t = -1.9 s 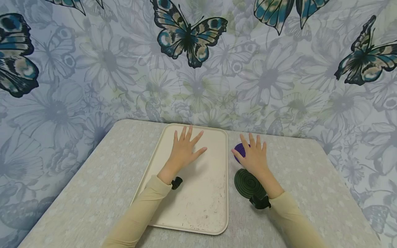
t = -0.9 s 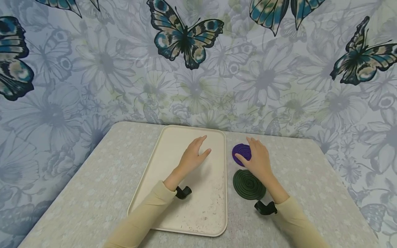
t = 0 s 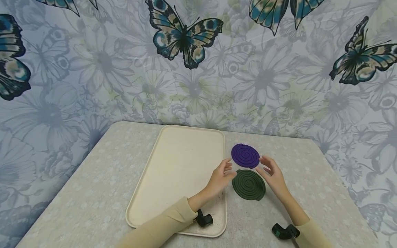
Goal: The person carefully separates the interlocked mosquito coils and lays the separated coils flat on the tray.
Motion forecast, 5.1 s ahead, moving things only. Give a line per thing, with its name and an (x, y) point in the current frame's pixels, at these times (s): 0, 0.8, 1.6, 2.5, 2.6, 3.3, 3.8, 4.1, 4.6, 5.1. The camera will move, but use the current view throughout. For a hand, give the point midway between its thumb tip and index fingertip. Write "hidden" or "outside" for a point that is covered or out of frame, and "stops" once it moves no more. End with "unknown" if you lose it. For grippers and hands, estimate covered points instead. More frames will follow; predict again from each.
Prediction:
green mosquito coil: (249, 185) (249, 184) (249, 183) (245, 169) (244, 166) (224, 131) (218, 130) (217, 131) (219, 136) (220, 135)
green mosquito coil: (249, 185) (249, 184) (249, 183) (245, 169) (244, 166) (224, 131) (218, 130) (217, 131) (219, 136) (220, 135)
left hand: (229, 165) (236, 177) (235, 176) (228, 165) (227, 161) (205, 131) (198, 129) (198, 130) (202, 132) (210, 138)
right hand: (253, 162) (254, 172) (257, 172) (253, 159) (252, 156) (235, 126) (230, 125) (229, 128) (228, 130) (226, 132)

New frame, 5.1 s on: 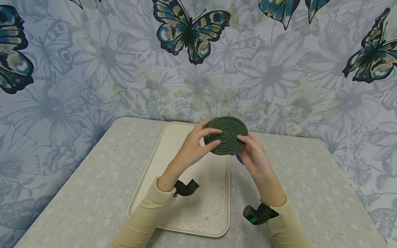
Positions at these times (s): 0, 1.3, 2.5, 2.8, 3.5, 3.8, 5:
green mosquito coil: (226, 135) (229, 127) (226, 127) (225, 127) (222, 129) (223, 130) (225, 133)
green mosquito coil: (226, 135) (229, 127) (229, 127) (228, 127) (224, 129) (226, 130) (229, 133)
right hand: (232, 131) (235, 126) (224, 132) (229, 128) (224, 132) (228, 131) (235, 133)

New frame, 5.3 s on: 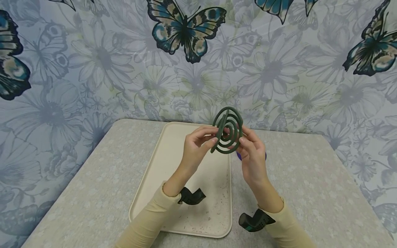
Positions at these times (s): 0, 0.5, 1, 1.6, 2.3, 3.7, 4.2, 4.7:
left hand: (212, 135) (213, 137) (209, 134) (211, 134) (213, 131) (216, 133) (199, 122) (198, 124)
right hand: (233, 131) (230, 132) (235, 130) (233, 132) (229, 135) (236, 128) (241, 124) (242, 124)

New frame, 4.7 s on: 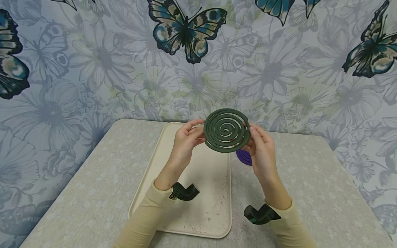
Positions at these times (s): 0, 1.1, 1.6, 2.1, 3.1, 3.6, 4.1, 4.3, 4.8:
green mosquito coil: (225, 130) (220, 133) (221, 133) (219, 130) (208, 127) (195, 128) (189, 134) (187, 135) (183, 139)
green mosquito coil: (228, 130) (222, 134) (223, 133) (222, 131) (222, 132) (223, 132) (220, 133) (220, 133) (216, 137)
left hand: (199, 124) (196, 125) (197, 125) (196, 124) (187, 122) (177, 125) (172, 130) (171, 132) (168, 135)
right hand: (242, 125) (237, 133) (238, 132) (236, 131) (234, 129) (235, 129) (231, 130) (230, 130) (225, 135)

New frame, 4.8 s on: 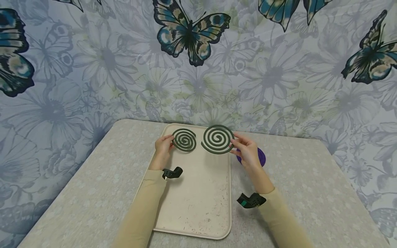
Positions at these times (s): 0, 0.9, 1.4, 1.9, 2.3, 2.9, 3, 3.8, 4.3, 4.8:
green mosquito coil: (218, 139) (205, 142) (206, 143) (204, 144) (211, 146) stops
purple mosquito coil: (259, 157) (259, 157) (259, 157) (259, 157) (259, 157) (259, 157) (259, 157) (253, 156) (256, 149) (250, 140)
purple mosquito coil: (259, 157) (259, 157) (259, 157) (259, 157) (259, 157) (259, 157) (259, 157) (253, 156) (256, 149) (250, 140)
left hand: (169, 136) (164, 135) (165, 134) (169, 133) (179, 134) (217, 140) (223, 142) (236, 144) (232, 140) (215, 135)
right hand: (227, 137) (216, 140) (215, 141) (215, 141) (224, 139) (245, 141) (250, 142) (257, 148) (258, 143) (246, 135)

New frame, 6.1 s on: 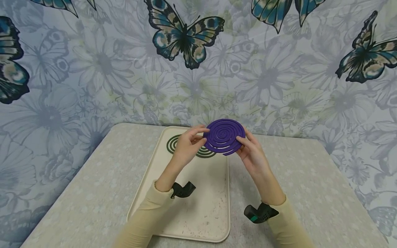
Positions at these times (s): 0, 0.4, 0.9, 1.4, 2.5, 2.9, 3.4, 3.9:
purple mosquito coil: (224, 136) (224, 134) (225, 130) (224, 128) (206, 126) (206, 125) (207, 127) (202, 125)
purple mosquito coil: (224, 136) (224, 134) (225, 130) (230, 127) stops
left hand: (203, 135) (215, 139) (218, 141) (219, 142) (196, 127) (189, 124) (190, 126) (184, 121)

